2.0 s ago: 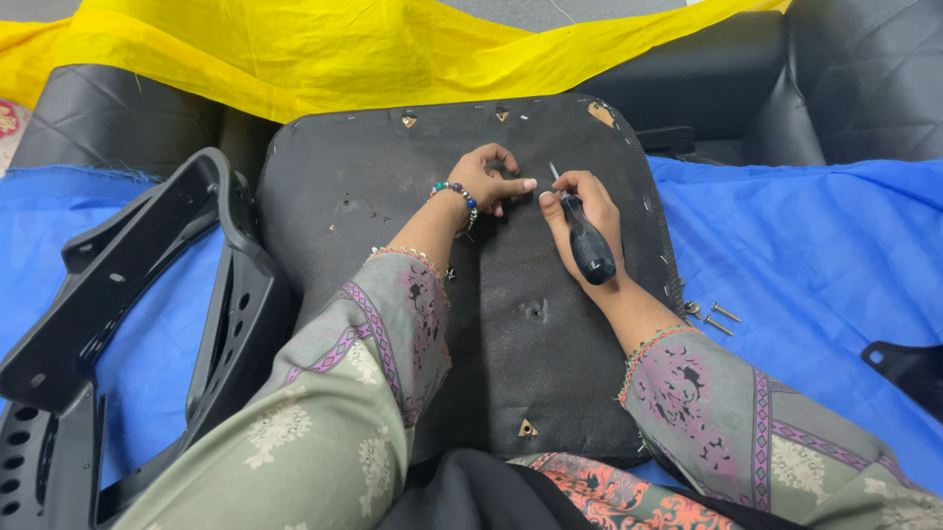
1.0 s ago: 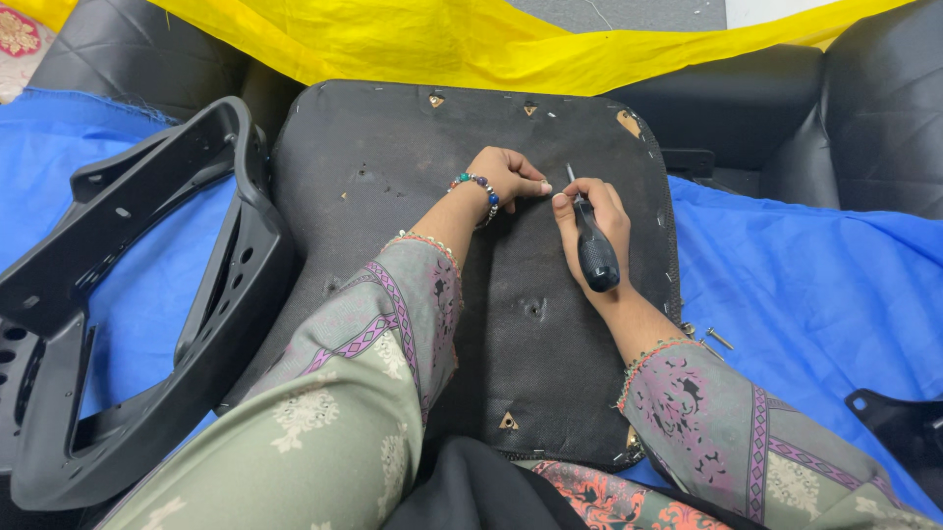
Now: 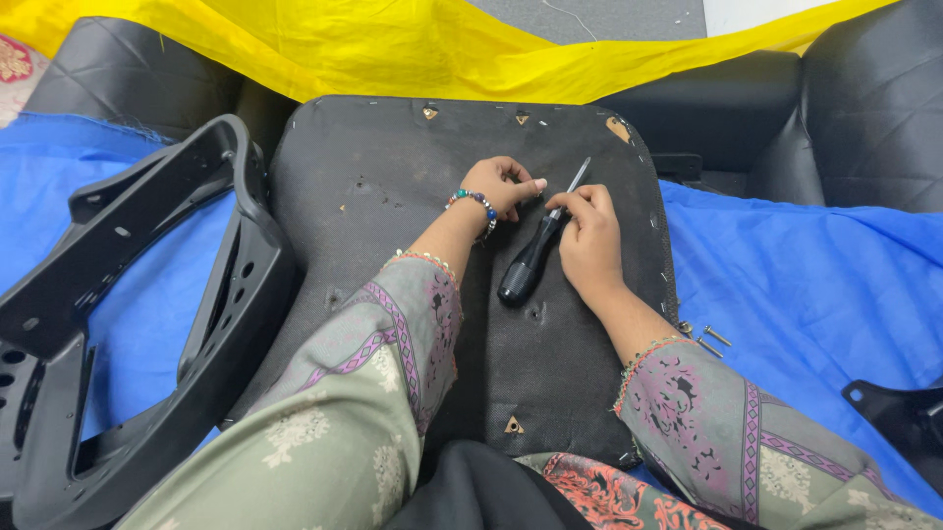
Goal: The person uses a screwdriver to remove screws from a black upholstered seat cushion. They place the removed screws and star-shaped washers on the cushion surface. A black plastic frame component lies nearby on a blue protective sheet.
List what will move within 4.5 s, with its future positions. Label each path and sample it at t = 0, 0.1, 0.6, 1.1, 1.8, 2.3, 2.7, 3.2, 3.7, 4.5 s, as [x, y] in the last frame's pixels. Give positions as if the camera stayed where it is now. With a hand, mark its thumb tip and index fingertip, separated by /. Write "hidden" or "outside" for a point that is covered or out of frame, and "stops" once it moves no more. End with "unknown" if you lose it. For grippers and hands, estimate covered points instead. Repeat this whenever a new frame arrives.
long silver bolt: hidden hidden [550, 186] [541, 168] [549, 172] [549, 180] [549, 180] [549, 180] [545, 188] [543, 188]
left hand: [544, 186]/[527, 187] [542, 198]/[524, 181] [557, 219]/[545, 166] [553, 214]/[542, 167] [550, 215]/[540, 167] [533, 170]/[541, 173] [489, 146]/[520, 163] [498, 215]/[495, 196] [508, 269]/[515, 233] [408, 177]/[428, 174]
right hand: [575, 219]/[552, 206] [575, 220]/[551, 211] [563, 190]/[576, 162] [545, 172]/[563, 174] [546, 184]/[555, 166] [571, 169]/[581, 164] [499, 212]/[479, 208] [516, 223]/[511, 220] [551, 194]/[544, 177] [549, 202]/[546, 174]

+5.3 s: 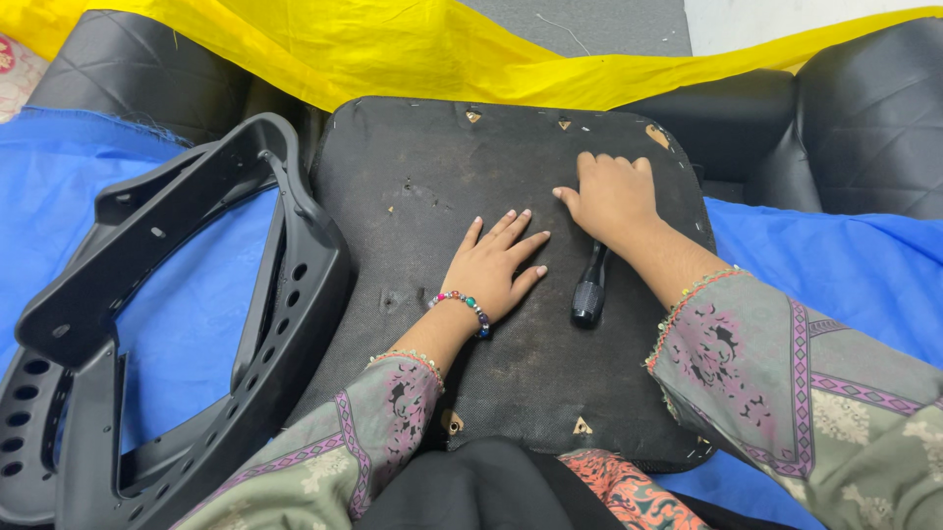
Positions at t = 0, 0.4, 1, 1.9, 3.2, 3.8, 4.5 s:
right hand: [564, 195]/[588, 182] [573, 192]/[599, 182] [583, 198]/[596, 195] [586, 199]/[592, 196] [577, 187]/[591, 182] [580, 194]/[596, 195] [573, 196]/[584, 180]

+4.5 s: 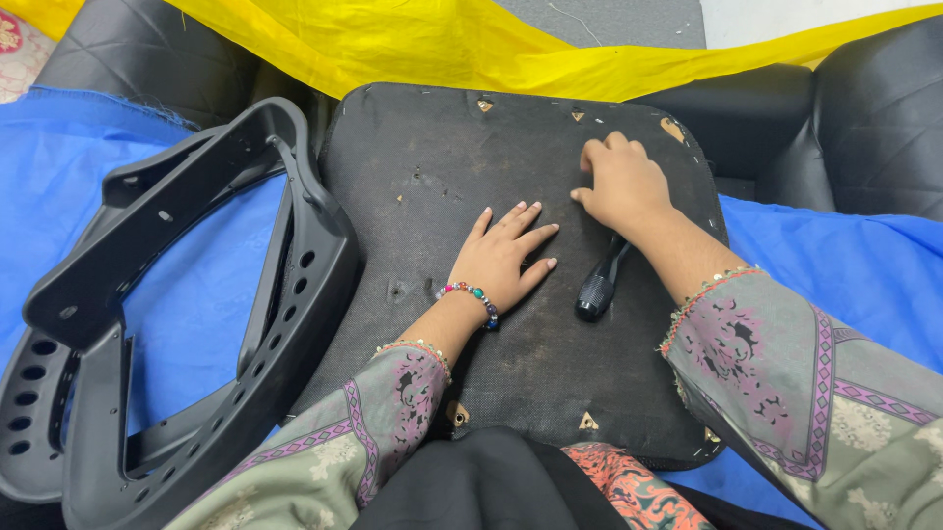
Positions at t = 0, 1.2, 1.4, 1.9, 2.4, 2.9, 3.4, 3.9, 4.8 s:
right hand: [582, 191]/[594, 174] [590, 188]/[602, 188] [597, 188]/[593, 188] [597, 185]/[595, 184] [594, 186]/[596, 187] [603, 190]/[591, 182] [600, 192]/[593, 192] [591, 183]/[607, 191] [597, 191]/[601, 190]

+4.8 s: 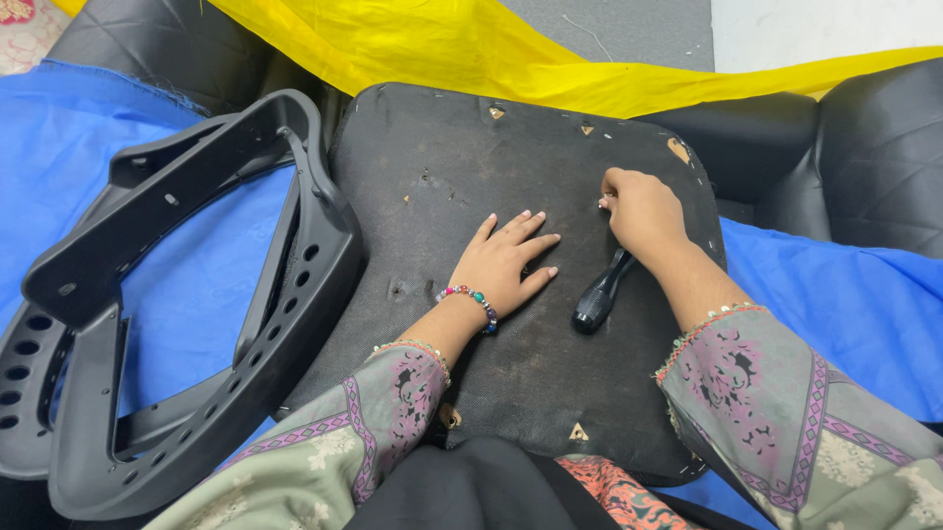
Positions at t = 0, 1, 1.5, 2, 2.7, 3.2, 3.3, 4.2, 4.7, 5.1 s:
long silver bolt: [603, 203] [603, 193] [607, 188] [609, 190] [599, 197] [601, 204] [600, 205] [593, 199] [553, 257] [563, 259]
right hand: [604, 198]/[608, 197] [594, 192]/[614, 200] [592, 199]/[613, 200] [593, 201]/[606, 200] [609, 206]/[597, 200] [602, 194]/[611, 198] [607, 199]/[607, 199] [601, 202]/[605, 196] [572, 242]/[567, 242] [647, 259]/[634, 247]

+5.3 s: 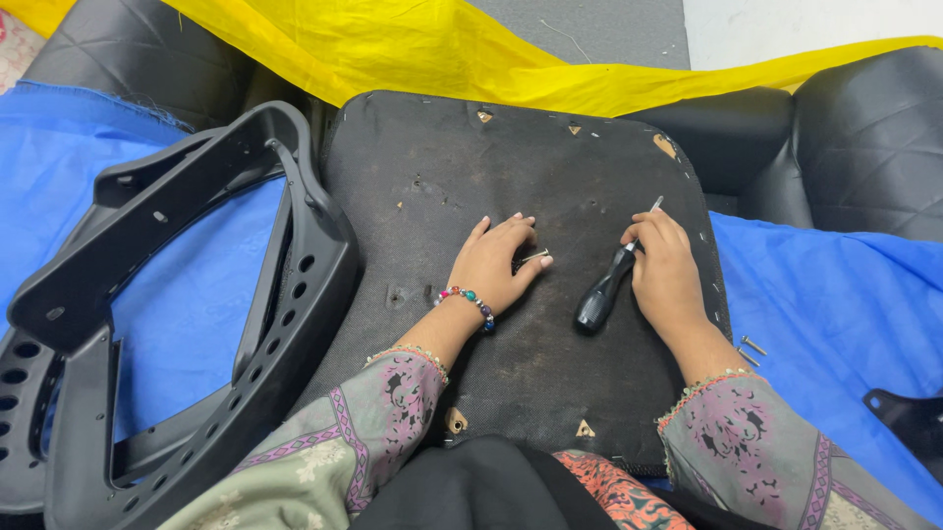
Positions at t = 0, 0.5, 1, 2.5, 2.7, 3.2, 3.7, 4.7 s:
black-handled screwdriver: [620, 265] [643, 195] [631, 142] [669, 164] [658, 165] [595, 87] [556, 54] [535, 53]
left hand: [545, 258]/[530, 236] [543, 182]/[533, 141] [542, 184]/[523, 142] [534, 157]/[514, 116] [513, 132]/[489, 88] [500, 124]/[494, 101] [498, 121]/[493, 99] [496, 110]/[495, 95]
right hand: [638, 252]/[630, 241] [599, 176]/[600, 174] [589, 144]/[589, 147] [614, 153]/[616, 149] [606, 154]/[602, 155] [540, 90]/[542, 92] [515, 76]/[520, 76] [499, 69]/[506, 76]

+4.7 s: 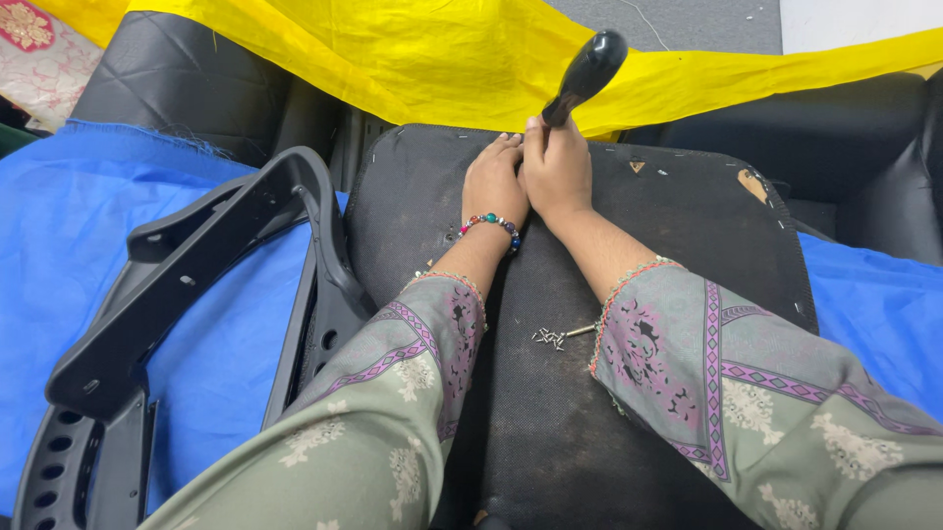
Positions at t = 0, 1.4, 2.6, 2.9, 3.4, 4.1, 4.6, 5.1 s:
black-handled screwdriver: [561, 106] [536, 130] [549, 138] [540, 149] [538, 125] [545, 107] [536, 116] [535, 103]
left hand: [528, 158]/[527, 142] [519, 149]/[520, 139] [523, 164]/[519, 135] [519, 157]/[516, 141] [524, 165]/[518, 131] [528, 173]/[518, 131] [528, 169]/[516, 126] [529, 171]/[509, 125]
right hand: [527, 122]/[535, 126] [505, 142]/[526, 141] [521, 135]/[543, 143] [513, 143]/[533, 148] [511, 122]/[548, 116] [519, 125]/[536, 107] [504, 128]/[527, 123] [521, 118]/[531, 91]

